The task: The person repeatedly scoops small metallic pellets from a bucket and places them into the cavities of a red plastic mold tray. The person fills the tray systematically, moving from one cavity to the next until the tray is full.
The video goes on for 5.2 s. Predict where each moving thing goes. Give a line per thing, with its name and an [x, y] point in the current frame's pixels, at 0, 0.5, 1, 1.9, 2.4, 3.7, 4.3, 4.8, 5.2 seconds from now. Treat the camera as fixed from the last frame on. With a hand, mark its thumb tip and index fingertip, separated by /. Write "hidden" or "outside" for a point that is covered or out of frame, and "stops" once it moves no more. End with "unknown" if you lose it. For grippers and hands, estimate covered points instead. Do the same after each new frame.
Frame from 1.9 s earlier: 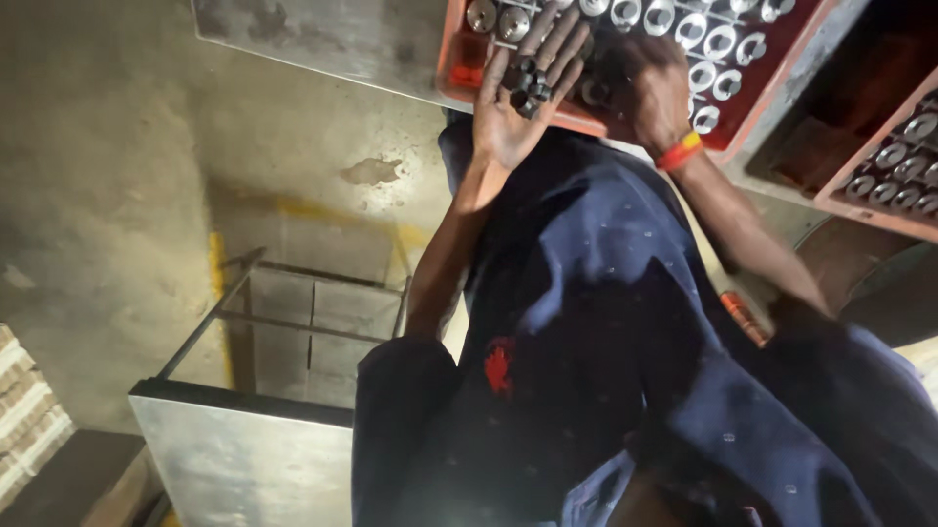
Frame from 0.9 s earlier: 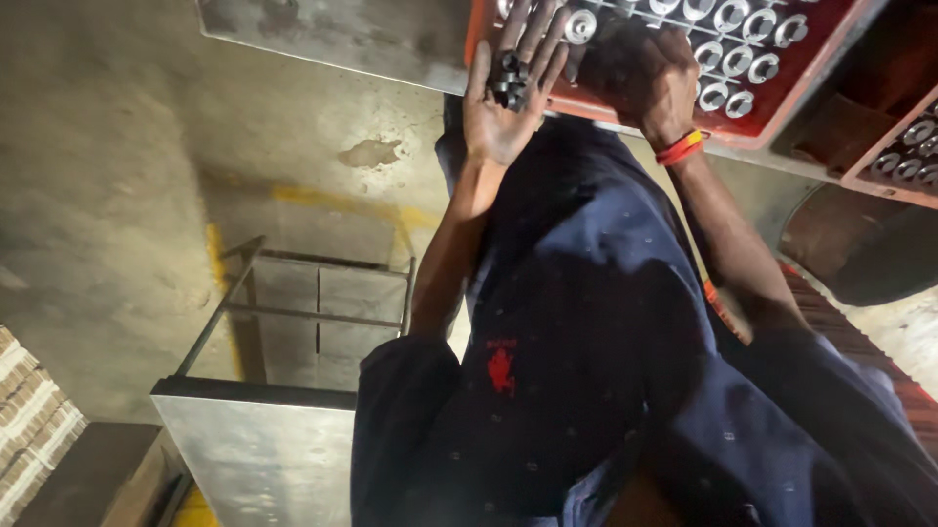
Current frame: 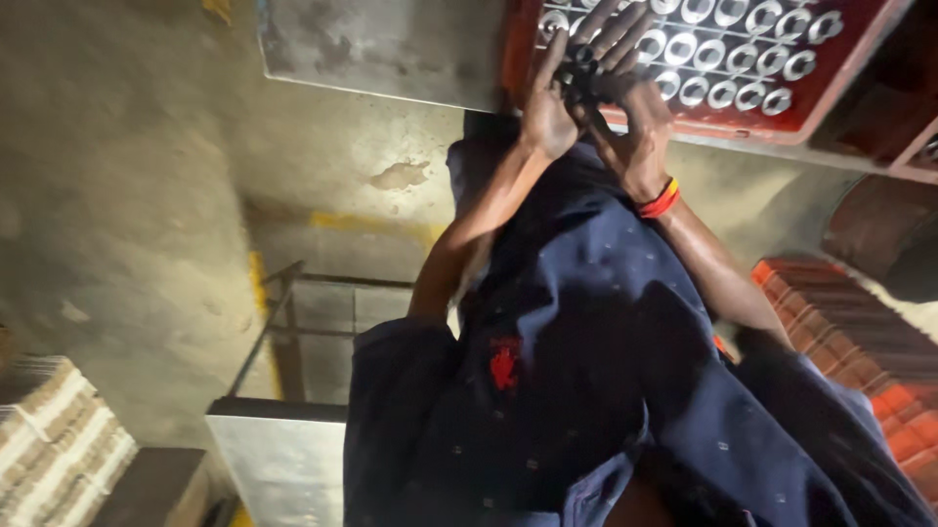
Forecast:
handful of small dark metal pellets: [577, 76] [500, 129] [529, 98] [516, 77] [540, 74] [521, 79] [576, 109] [534, 102] [563, 109]
left hand: [554, 31]/[613, 7] [473, 97]/[504, 56] [496, 65]/[546, 19] [488, 37]/outside [507, 42]/[561, 3] [505, 52]/[538, 5] [570, 64]/[577, 46] [520, 76]/[539, 72] [562, 80]/[576, 52]
right hand: [580, 112]/[598, 90] [635, 20]/[627, 3] [629, 54]/[638, 28] [655, 14]/outside unknown

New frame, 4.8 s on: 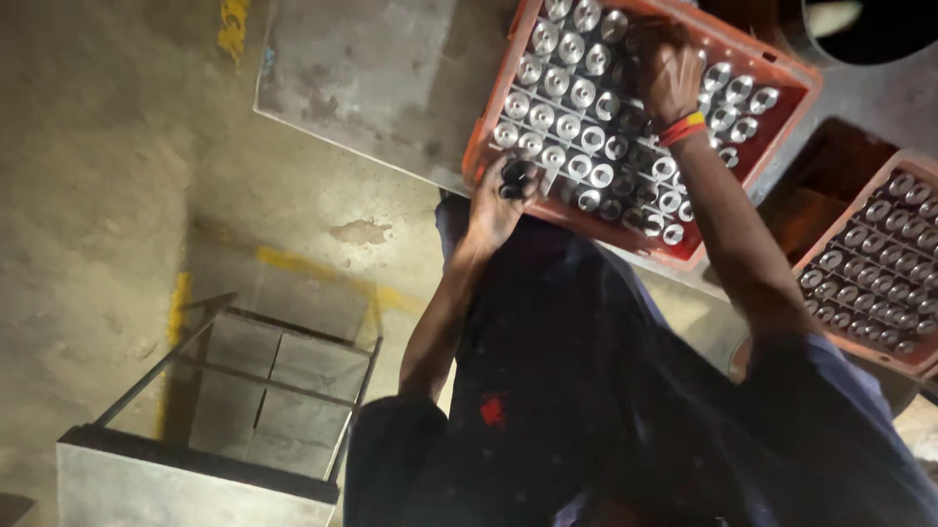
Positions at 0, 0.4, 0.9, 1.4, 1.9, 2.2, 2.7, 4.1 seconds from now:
handful of small dark metal pellets: [513, 179] [538, 191] [502, 195] [535, 207] [513, 189] [524, 184] [508, 199] hidden
left hand: [505, 153]/[522, 155] [542, 165]/[557, 146] [489, 171]/[511, 174] [529, 179]/[540, 153] [470, 153]/[535, 134] [476, 145]/[547, 123] [467, 151]/[536, 136] [436, 136]/[493, 117]
right hand: [642, 33]/[629, 13] [606, 124]/[609, 108] [553, 192]/[555, 167] [554, 182]/[552, 167] [583, 145]/[575, 114] [584, 150]/[590, 119] [608, 129]/[614, 115] [596, 78]/[585, 50]

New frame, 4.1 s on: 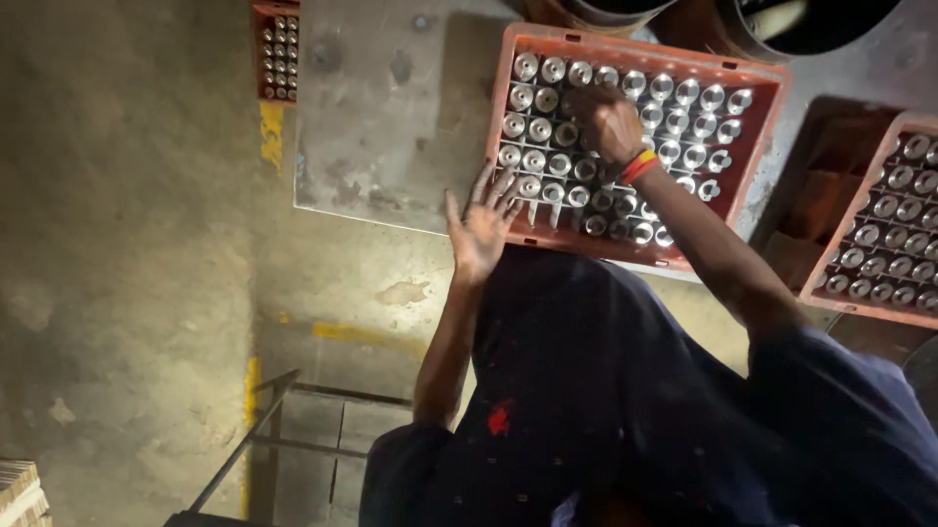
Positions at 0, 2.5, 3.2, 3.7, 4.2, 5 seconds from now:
handful of small dark metal pellets: hidden hidden [540, 202] [506, 216] [518, 204] [499, 221]
left hand: [446, 188]/[494, 161] [532, 179]/[565, 163] [523, 181]/[545, 172] [493, 193]/[513, 188] [523, 177]/[534, 157] [484, 199]/[500, 193]
right hand: [576, 107]/[560, 86] [687, 70]/[664, 84] [593, 131]/[595, 124] unknown

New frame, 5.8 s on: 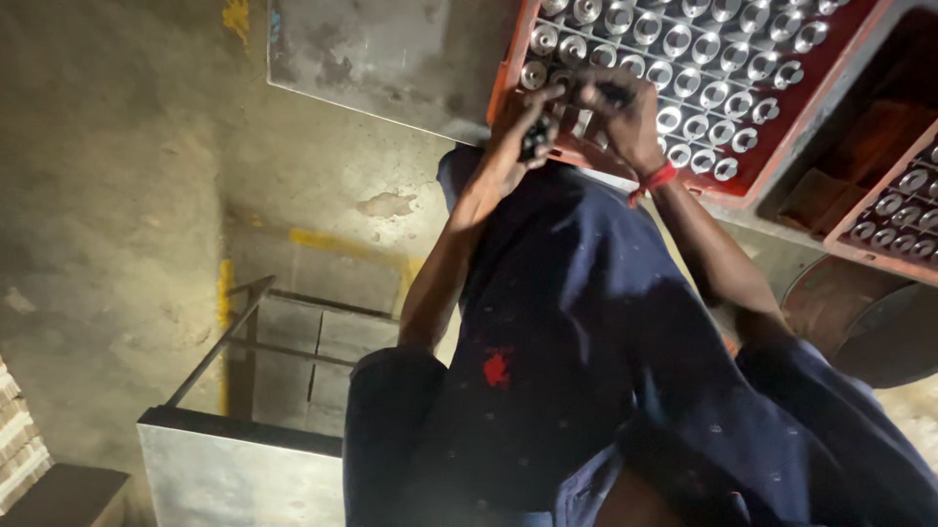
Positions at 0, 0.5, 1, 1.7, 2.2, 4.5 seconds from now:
handful of small dark metal pellets: [535, 139] [510, 133] [521, 120] [532, 124] [499, 122] [489, 101]
left hand: [536, 102]/[558, 93] [513, 96]/[521, 95] [530, 80]/[542, 79] [541, 97]/[546, 70] [487, 91]/[506, 92] [485, 60]/[500, 46]
right hand: [579, 90]/[580, 75] [576, 59]/[571, 39] [583, 46]/[585, 33] [555, 98]/[555, 73] outside unknown

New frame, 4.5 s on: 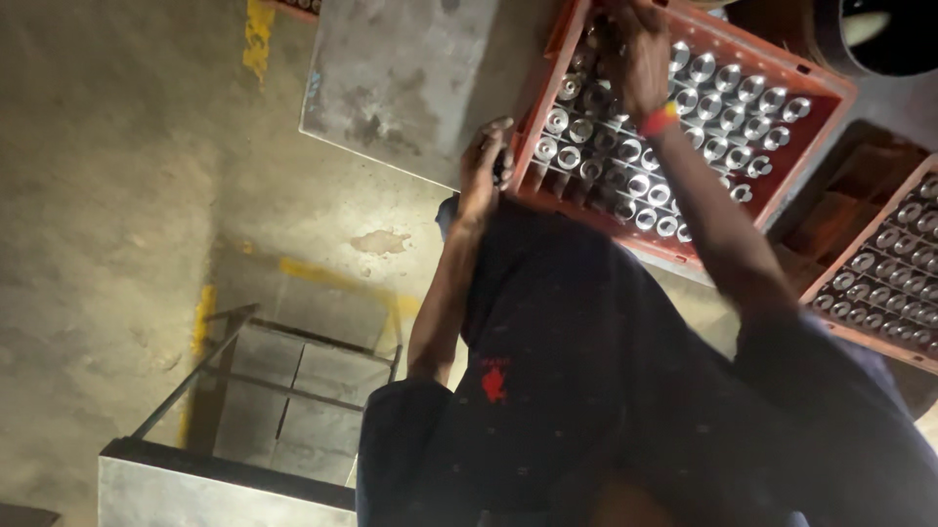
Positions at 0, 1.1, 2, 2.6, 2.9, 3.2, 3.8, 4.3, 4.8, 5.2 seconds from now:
handful of small dark metal pellets: [500, 164] [524, 178] [503, 192] [489, 199] [496, 202] [517, 213] [490, 205] [486, 201] [638, 83] hidden
left hand: [500, 130]/[512, 118] [522, 151]/[532, 133] [500, 164]/[520, 152] [482, 172]/[501, 171] [492, 175]/[502, 173] [519, 188]/[522, 181] [489, 179]/[505, 176] [484, 173]/[498, 170] [671, 25]/[677, 40] outside

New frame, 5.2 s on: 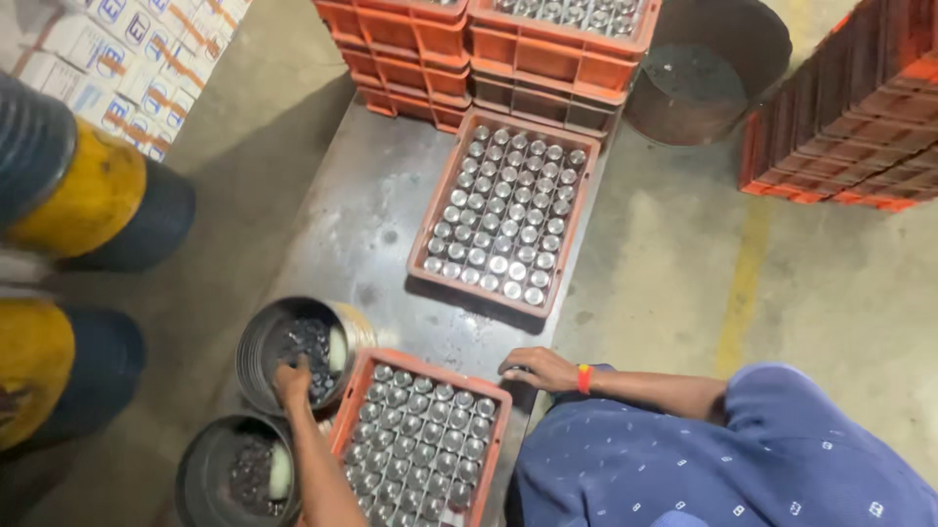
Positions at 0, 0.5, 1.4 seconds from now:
pale cylindrical rod: [337, 348] [319, 338] [497, 361]
left hand: [312, 338]/[297, 348] [324, 343]/[300, 353] [524, 382]/[491, 389]
right hand: [509, 376]/[504, 372] [521, 328]/[515, 322] [500, 353]/[479, 328]

